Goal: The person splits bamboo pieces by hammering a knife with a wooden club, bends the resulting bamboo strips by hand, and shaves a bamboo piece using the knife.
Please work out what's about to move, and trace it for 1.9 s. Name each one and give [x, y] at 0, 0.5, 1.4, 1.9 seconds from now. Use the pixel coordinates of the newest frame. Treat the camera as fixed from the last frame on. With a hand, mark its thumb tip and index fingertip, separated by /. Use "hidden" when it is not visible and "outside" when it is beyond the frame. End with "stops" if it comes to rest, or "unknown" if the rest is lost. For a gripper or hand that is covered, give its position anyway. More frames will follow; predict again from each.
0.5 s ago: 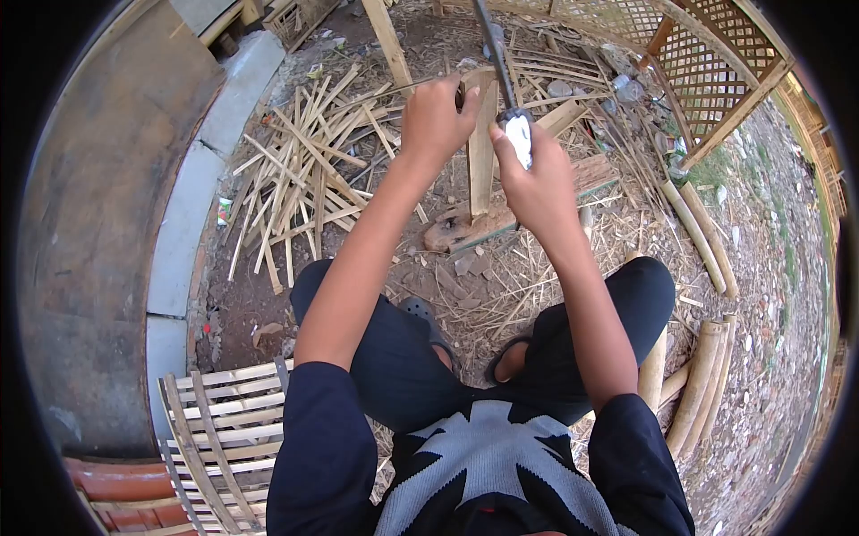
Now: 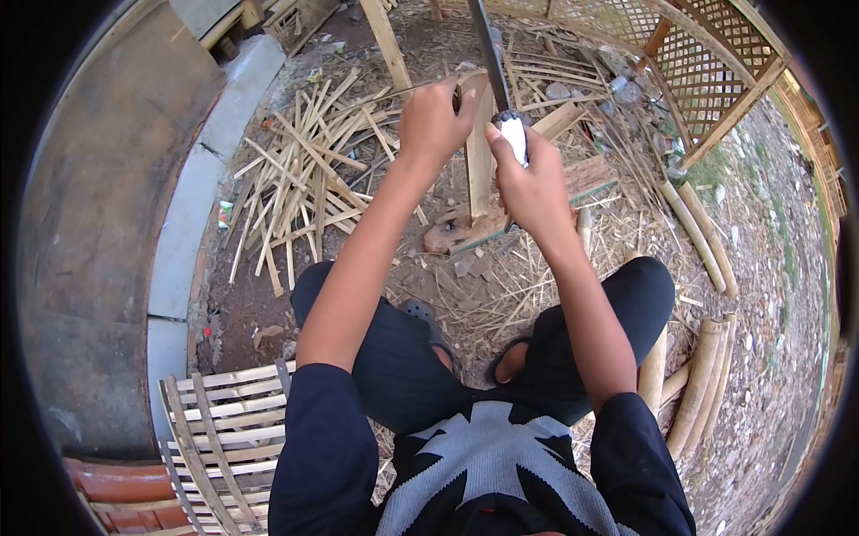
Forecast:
left hand: [470, 96]/[455, 97] [473, 94]/[456, 100] [473, 93]/[457, 95] [468, 87]/[435, 74]

